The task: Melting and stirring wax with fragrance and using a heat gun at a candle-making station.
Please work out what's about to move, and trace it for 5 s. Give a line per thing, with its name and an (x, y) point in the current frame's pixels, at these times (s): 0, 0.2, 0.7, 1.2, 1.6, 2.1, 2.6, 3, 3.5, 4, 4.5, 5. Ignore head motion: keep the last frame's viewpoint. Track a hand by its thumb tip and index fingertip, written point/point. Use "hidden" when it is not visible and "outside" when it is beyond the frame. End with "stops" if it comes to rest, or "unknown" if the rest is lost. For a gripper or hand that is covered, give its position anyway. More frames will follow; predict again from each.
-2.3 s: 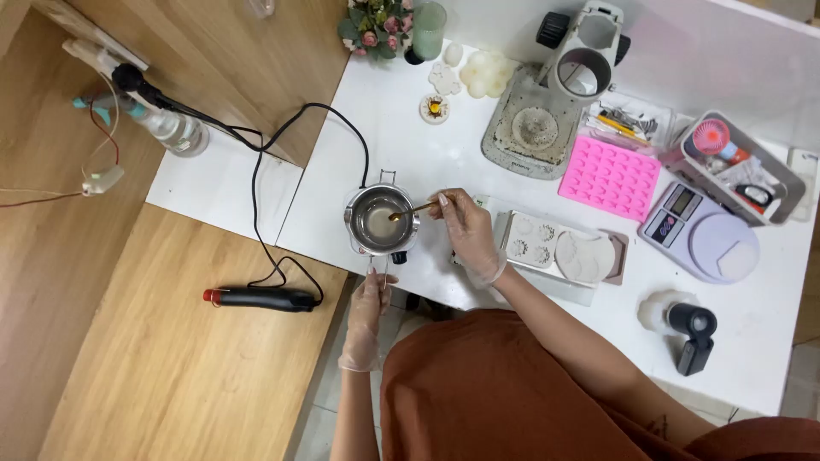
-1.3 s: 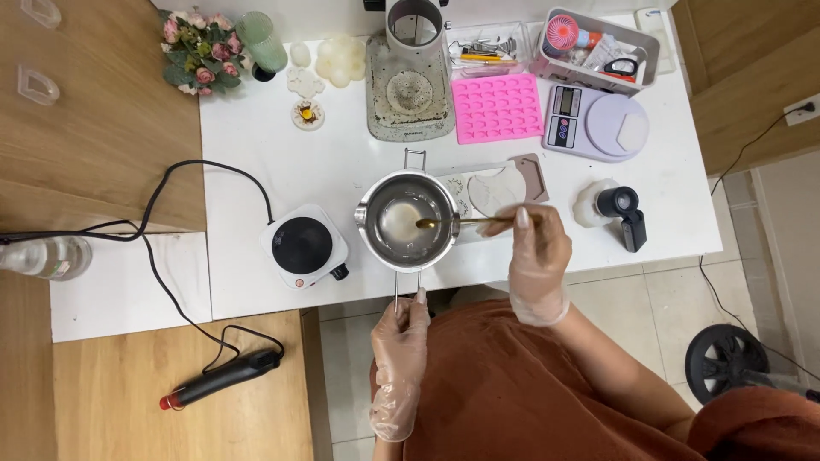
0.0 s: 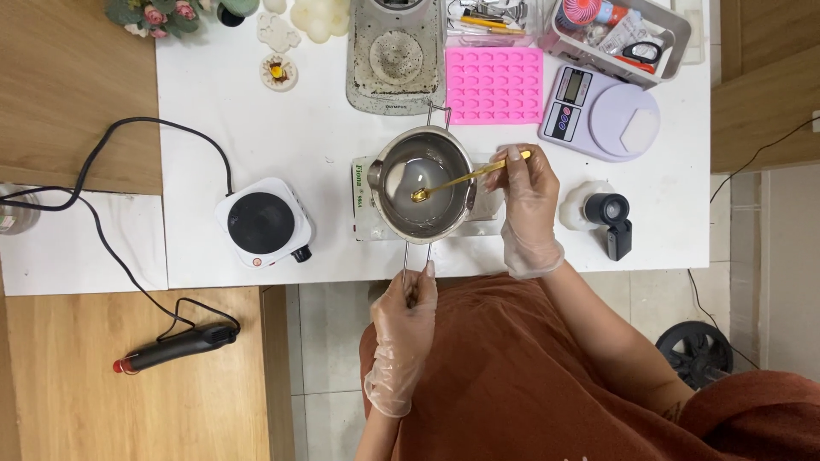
stainless steel melting pot: (424, 184) (422, 180) (401, 172) (391, 173) (393, 176) (407, 175) (415, 176) (404, 169) (402, 169) (410, 167) (424, 168) (403, 164)
long gold spoon: (470, 175) (478, 171) (506, 170) (502, 185) (491, 200) (473, 176) (469, 183) (501, 180) (498, 190) (505, 168) (473, 175) (502, 181)
left hand: (432, 272)/(426, 297) (430, 265)/(423, 289) (413, 251)/(412, 274) (406, 255)/(407, 275) (407, 256)/(407, 276) (414, 257)/(408, 274) (418, 257)/(409, 274) (413, 249)/(406, 266) (410, 248)/(404, 267) (414, 247)/(407, 269) (423, 246)/(411, 266) (407, 245)/(399, 267)
right hand: (515, 152)/(500, 155) (523, 150)/(506, 153) (553, 153)/(539, 160) (541, 173)/(529, 176) (513, 205)/(516, 206) (512, 166)/(500, 165) (505, 163)/(493, 164) (545, 164)/(531, 171) (529, 182)/(520, 185) (549, 160)/(537, 162) (510, 156)/(498, 160) (542, 164)/(529, 171)

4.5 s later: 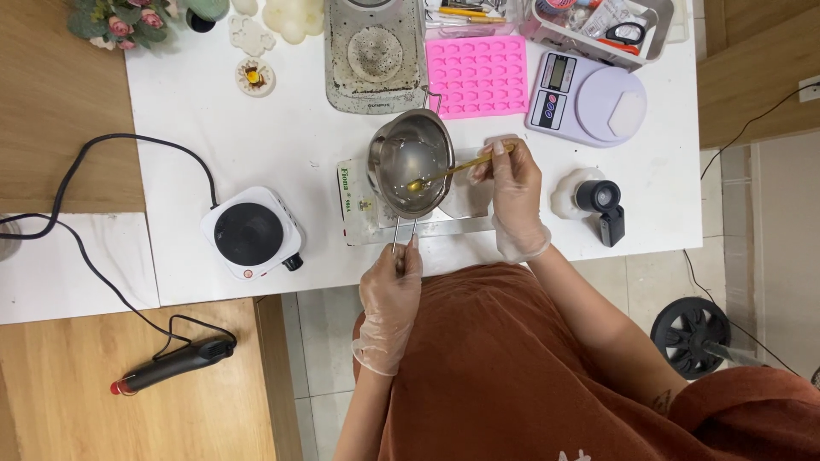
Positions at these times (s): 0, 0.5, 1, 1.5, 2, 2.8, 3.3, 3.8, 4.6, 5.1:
stainless steel melting pot: (410, 164) (388, 162) (391, 163) (391, 163) (397, 162) (410, 163) (390, 160) (390, 165) (397, 162) (416, 161)
long gold spoon: (460, 168) (491, 172) (486, 169) (485, 172) (492, 166) (463, 163) (489, 172) (487, 176) (492, 159) (467, 156)
left hand: (414, 243)/(404, 264) (398, 243)/(392, 266) (399, 245)/(393, 266) (401, 243)/(395, 263) (403, 244)/(396, 265) (410, 244)/(401, 264) (396, 242)/(389, 262) (397, 244)/(389, 267) (400, 241)/(393, 261) (414, 244)/(405, 260)
right hand: (497, 146)/(485, 151) (530, 152)/(517, 160) (519, 152)/(510, 160) (514, 155)/(507, 161) (528, 146)/(520, 155) (500, 143)/(487, 147) (527, 150)/(516, 158) (514, 158)/(508, 164) (532, 142)/(523, 146) (502, 136)/(492, 144)

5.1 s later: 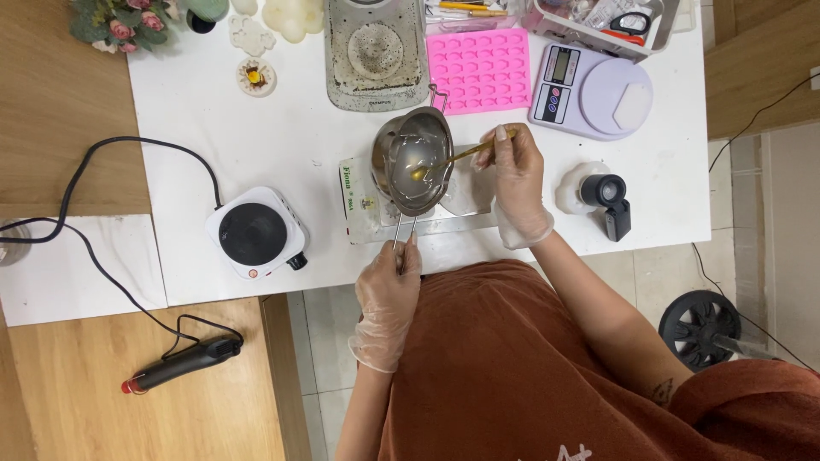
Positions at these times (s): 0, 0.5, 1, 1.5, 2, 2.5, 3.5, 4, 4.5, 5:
stainless steel melting pot: (413, 160) (387, 158) stops
long gold spoon: (464, 154) (490, 165) (488, 165) (483, 166) (476, 164) (469, 167) (451, 189) (456, 192) (457, 198) (462, 199)
left hand: (413, 243)/(404, 260) (394, 239)/(387, 257) (395, 242)/(388, 260) (394, 241)/(389, 257) (395, 242)/(388, 261) stops
right hand: (499, 133)/(489, 141) (526, 144)/(516, 150) (518, 145)/(509, 153) (509, 144)/(503, 152) (498, 145)/(496, 151) (491, 156)/(488, 159) (476, 206)/(465, 195) (477, 208)/(471, 197) (479, 213)/(471, 202) (486, 215)/(476, 204)

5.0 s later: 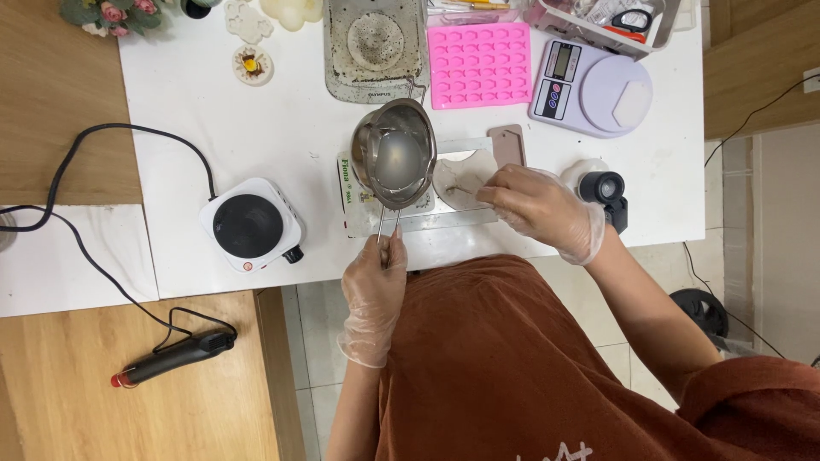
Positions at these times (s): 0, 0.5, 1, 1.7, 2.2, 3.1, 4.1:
long gold spoon: (468, 192) (466, 195) (472, 183) (474, 183) (473, 186) (475, 177) (473, 186)
right hand: (491, 210)/(481, 198) (490, 211)/(481, 199) (499, 197)/(490, 187) (492, 195)/(488, 184) (493, 198)/(485, 185) (489, 189)/(487, 179) (489, 199)/(484, 186)

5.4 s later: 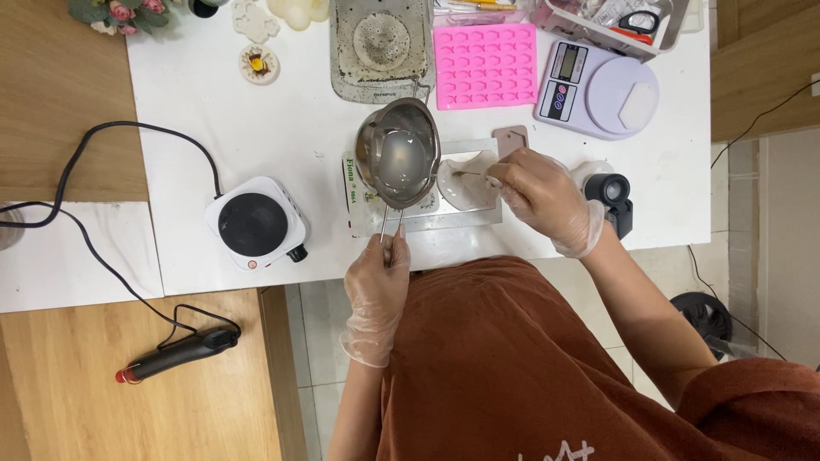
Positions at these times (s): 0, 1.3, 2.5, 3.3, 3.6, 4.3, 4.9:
stainless steel melting pot: (398, 152) (399, 152) (399, 151) (408, 151) (419, 152) (408, 149) (403, 150)
long gold spoon: (478, 174) (478, 179) (474, 168) (480, 144) (472, 152) (506, 161) (495, 152)
right hand: (491, 187)/(492, 177) (497, 188)/(496, 182) (490, 177)/(487, 171) (516, 140)/(507, 139) (513, 131)/(501, 137) (540, 140)/(530, 147) (523, 133)/(516, 141)

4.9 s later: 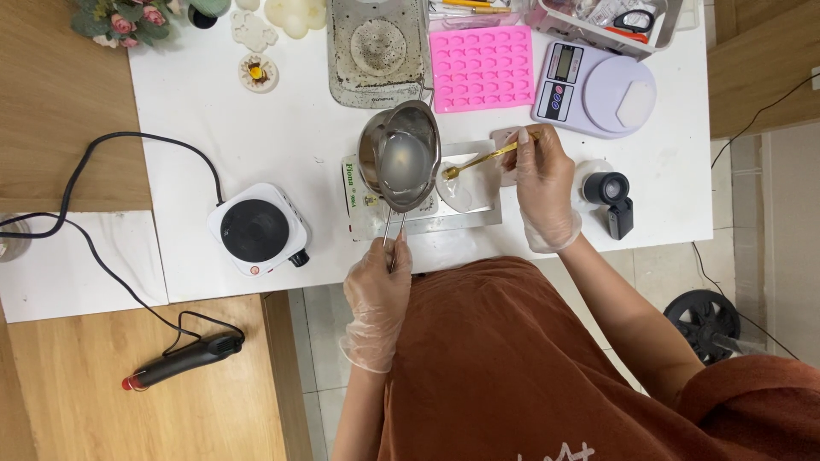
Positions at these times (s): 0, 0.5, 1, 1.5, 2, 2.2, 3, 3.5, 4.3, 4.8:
long gold spoon: (491, 155) (499, 153) (477, 175) (473, 165) stops
right hand: (518, 136)/(511, 143) (524, 135)/(520, 141) (496, 169)/(497, 167) (492, 158)/(493, 158) (480, 168)/(486, 167) (483, 166)/(491, 165) (481, 167)/(486, 165) (492, 172)/(492, 167) stops

